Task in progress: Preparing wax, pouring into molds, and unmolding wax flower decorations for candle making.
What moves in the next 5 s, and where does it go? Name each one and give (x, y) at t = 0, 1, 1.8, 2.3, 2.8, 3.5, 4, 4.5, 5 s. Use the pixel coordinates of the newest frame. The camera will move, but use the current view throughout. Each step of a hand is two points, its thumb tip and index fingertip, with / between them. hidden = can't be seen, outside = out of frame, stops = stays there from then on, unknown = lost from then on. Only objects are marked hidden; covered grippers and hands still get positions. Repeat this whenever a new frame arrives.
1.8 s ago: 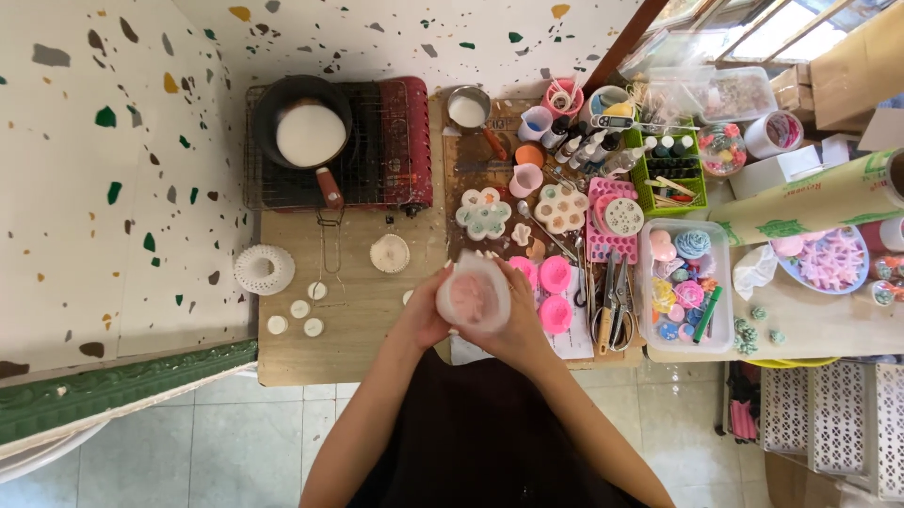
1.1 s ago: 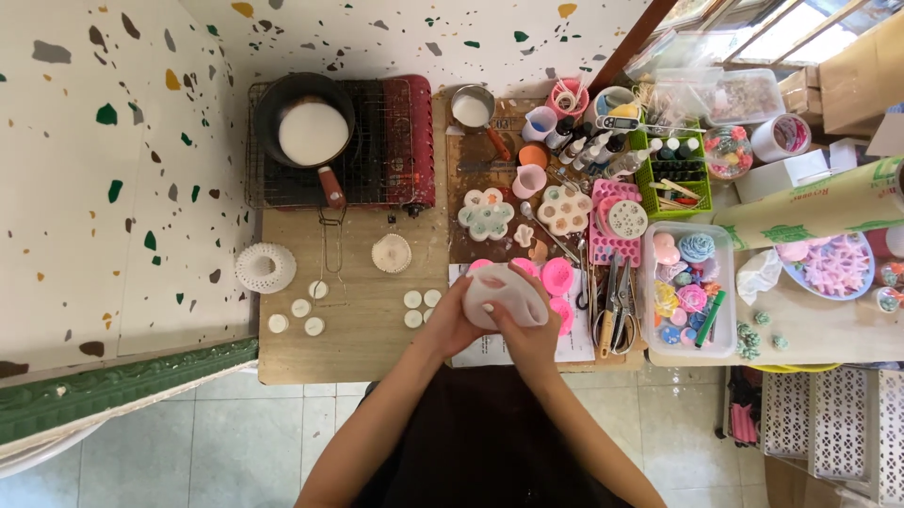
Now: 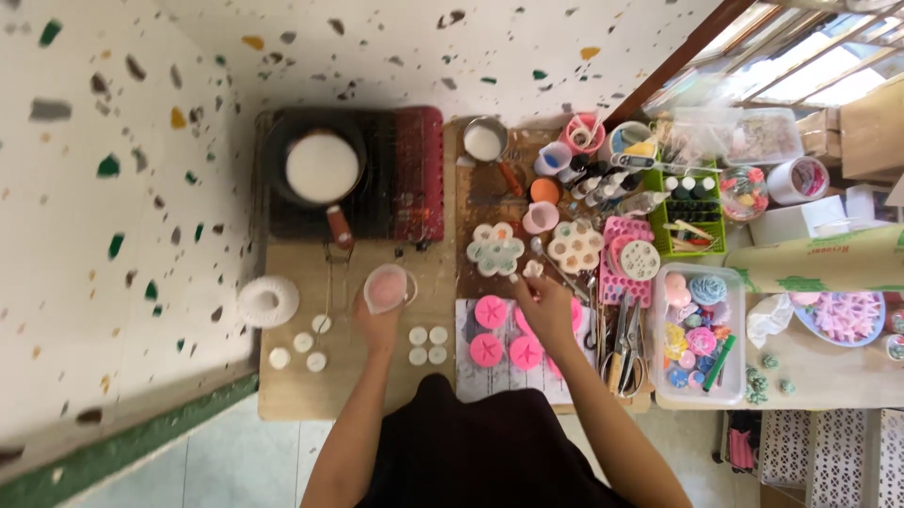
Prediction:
translucent plastic measuring cup: (387, 289) (405, 285) stops
small steel saucepan with wooden handle: (484, 141) (494, 143) (531, 196) (514, 237) (544, 265) (460, 286) stops
knife with wooden handle: (619, 356) (619, 356) (619, 356) (619, 356) (634, 333) (526, 325) (475, 302) stops
pink wax block: (386, 291) (407, 284) stops
left hand: (407, 294)/(380, 278) (408, 327)/(395, 331) (474, 165)/(457, 152) (511, 292)/(513, 294) (513, 317)/(512, 312) (446, 317)/(447, 324) stops
right hand: (518, 283)/(519, 280) (497, 213)/(500, 212) (514, 266)/(515, 264) (511, 301)/(515, 285) (610, 361)/(630, 358) (539, 353)/(537, 334) (490, 312)/(488, 312) (500, 306)/(498, 307) (503, 310)/(494, 309)

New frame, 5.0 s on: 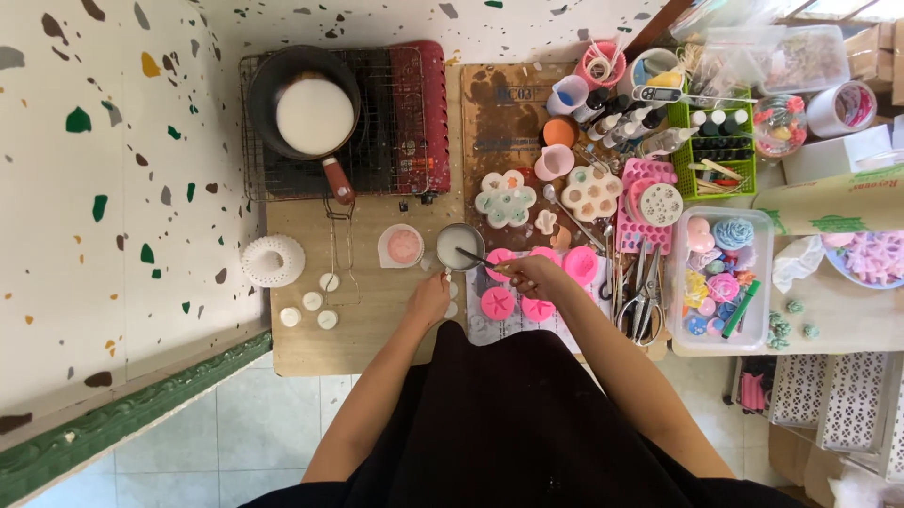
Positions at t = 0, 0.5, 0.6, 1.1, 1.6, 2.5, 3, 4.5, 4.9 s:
translucent plastic measuring cup: (401, 246) (401, 246) (401, 246) (401, 246) (401, 246) (399, 245) (389, 243) (479, 250) (480, 251)
knife with wooden handle: (479, 260) (471, 254) (471, 251) (469, 257) (495, 263) (623, 282) (627, 305) stops
pink wax block: (403, 246) (403, 246) (403, 246) (403, 246) (403, 246) (401, 254) (391, 252) (477, 259) (477, 262)
left hand: (446, 275)/(445, 278) (445, 272)/(441, 276) (445, 272)/(441, 275) (446, 272)/(441, 276) (451, 262)/(447, 266) (399, 251)/(385, 246) (388, 251)/(381, 253) (477, 237)/(498, 249) (469, 235)/(496, 251)
right hand: (504, 269)/(495, 268) (490, 260)/(483, 252) (487, 259)/(481, 253) (489, 267)/(480, 263) (528, 297)/(513, 278) (590, 308)/(593, 303) (405, 287)/(412, 239) (483, 260)/(491, 240) (487, 253)/(492, 243)

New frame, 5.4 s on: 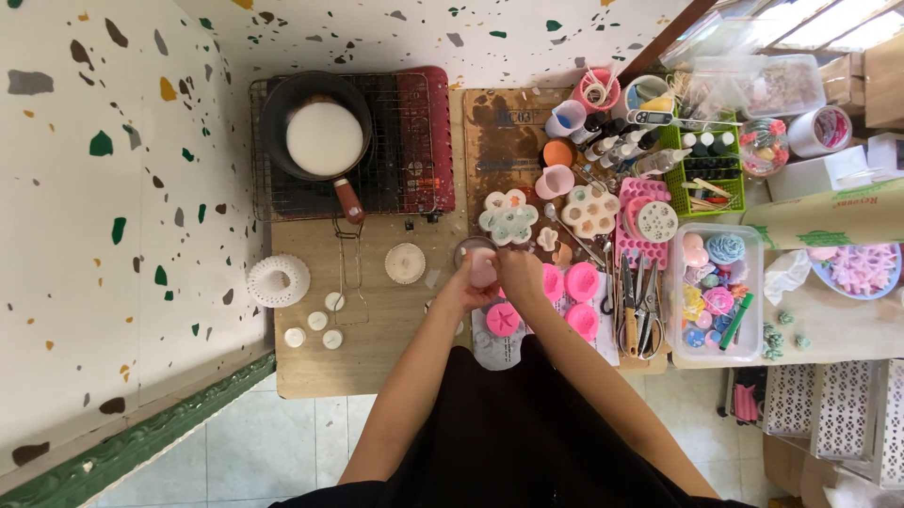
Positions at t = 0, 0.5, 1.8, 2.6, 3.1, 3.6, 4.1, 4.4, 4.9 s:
translucent plastic measuring cup: (482, 265) (484, 264) (513, 252) (492, 152) (482, 163) stops
small steel saucepan with wooden handle: (468, 251) (468, 251) (468, 253) (270, 203) (220, 202) (228, 201) (310, 133) (307, 122) (307, 122)
black pan of white wax: (316, 127) (316, 127) (316, 127) (316, 127) (316, 127) (299, 99) (533, 78) (528, 99) (496, 116)
pink wax block: (482, 270) (484, 264) (467, 254) (271, 213) (228, 211) (237, 209) (313, 143) stops
left hand: (465, 249)/(491, 263) (465, 250)/(494, 261) (452, 285)/(447, 284) (301, 278)/(297, 271) (265, 263)/(267, 267) (273, 259)/(273, 248) (325, 184)/(328, 184) (329, 208)/(297, 209) (356, 256)/(339, 252)
right hand: (490, 259)/(499, 263) (490, 277)/(500, 252) (525, 266)/(535, 242) (483, 164)/(506, 147) (414, 186)/(420, 179) (348, 178)/(349, 179) (546, 143)/(543, 158) (533, 148)/(527, 165) (503, 165)/(500, 173)

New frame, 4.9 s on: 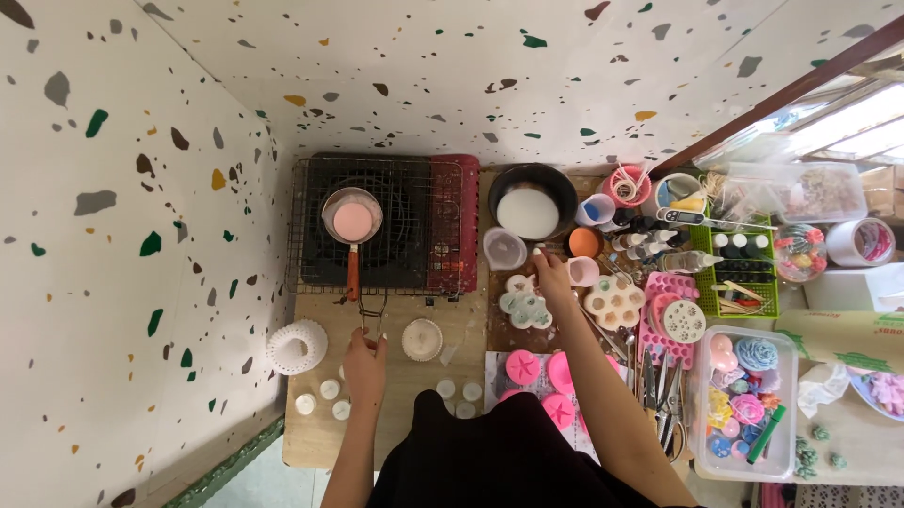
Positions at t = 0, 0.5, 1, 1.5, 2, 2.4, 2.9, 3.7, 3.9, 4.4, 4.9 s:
left hand: (383, 337)/(368, 330) (382, 331)/(365, 320) (384, 325)/(370, 320) (386, 325)/(367, 320) (361, 278)/(370, 274) (362, 283)/(370, 279) (361, 285)/(369, 280) (358, 284)/(367, 280) (358, 284)/(365, 279) (360, 285)/(366, 279) (337, 330)/(341, 327)
right hand: (537, 251)/(533, 258) (537, 275)/(544, 245) (463, 308)/(460, 304) (456, 291)/(451, 293) (447, 298)/(467, 289) (454, 295)/(465, 294) (470, 290)/(459, 292) (468, 290)/(454, 293) (466, 290)/(454, 294) (465, 309)/(452, 310) (489, 397)/(488, 392)

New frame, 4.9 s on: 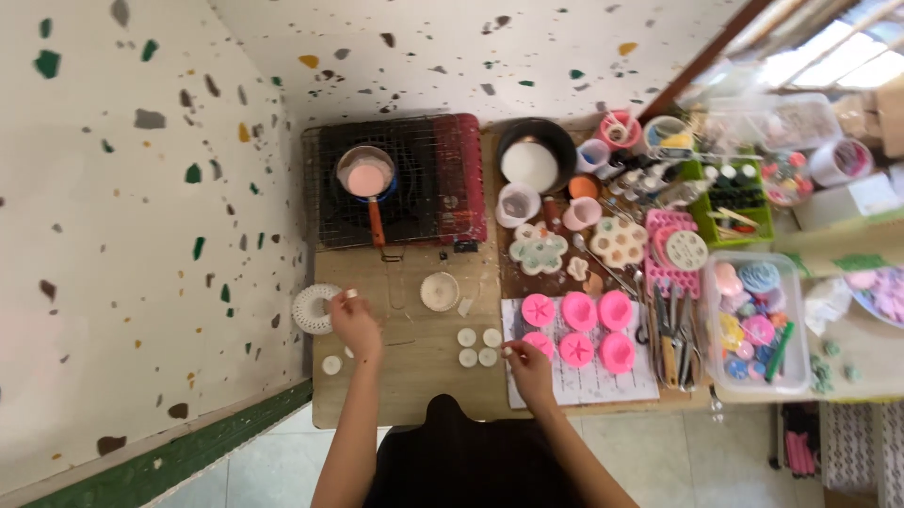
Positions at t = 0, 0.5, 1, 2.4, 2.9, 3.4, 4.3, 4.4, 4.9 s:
flower-shaped silicone mold with green wax flowers: (538, 248) (538, 248) (538, 248) (542, 260) (548, 279) (649, 323) (795, 415) (799, 417) (809, 418)
left hand: (354, 290)/(357, 288) (483, 315)/(481, 313) (627, 420)/(621, 403) (528, 259)/(513, 264) (542, 282)/(536, 286) (634, 296)/(625, 277) (820, 358)/(783, 357) (828, 358)/(790, 361) (838, 368)/(793, 358)
right hand: (506, 350)/(504, 347) (583, 378)/(573, 382) (710, 424)/(678, 408) (610, 365)/(605, 357) (579, 288)/(555, 301) (680, 315)/(663, 295) (823, 391)/(789, 360) (829, 393)/(791, 362) (841, 403)/(803, 368)

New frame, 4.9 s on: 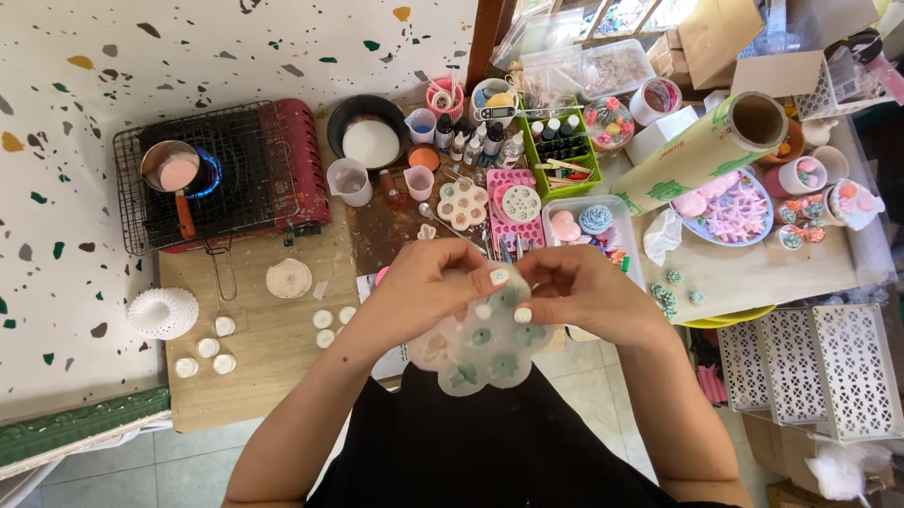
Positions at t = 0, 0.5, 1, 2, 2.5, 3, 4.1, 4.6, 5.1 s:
flower-shaped silicone mold with green wax flowers: (480, 332) (474, 279) (462, 257) (494, 192) (568, 171) (591, 193) (579, 208) (563, 215) (547, 210)
left hand: (500, 280)/(489, 279) (366, 231)/(460, 233) (447, 272)/(433, 237) (402, 243)/(404, 212) (521, 247)/(500, 193) (557, 261)/(524, 178) (552, 278)/(497, 174) (540, 288)/(493, 180) (519, 263)/(512, 228)
right hand: (522, 313)/(507, 288) (539, 262)/(517, 260) (530, 277)/(525, 251) (630, 277)/(649, 245) (541, 258)/(537, 225) (596, 237)/(577, 209) (564, 245)/(562, 212) (562, 238)/(549, 213) (551, 248)/(553, 210)

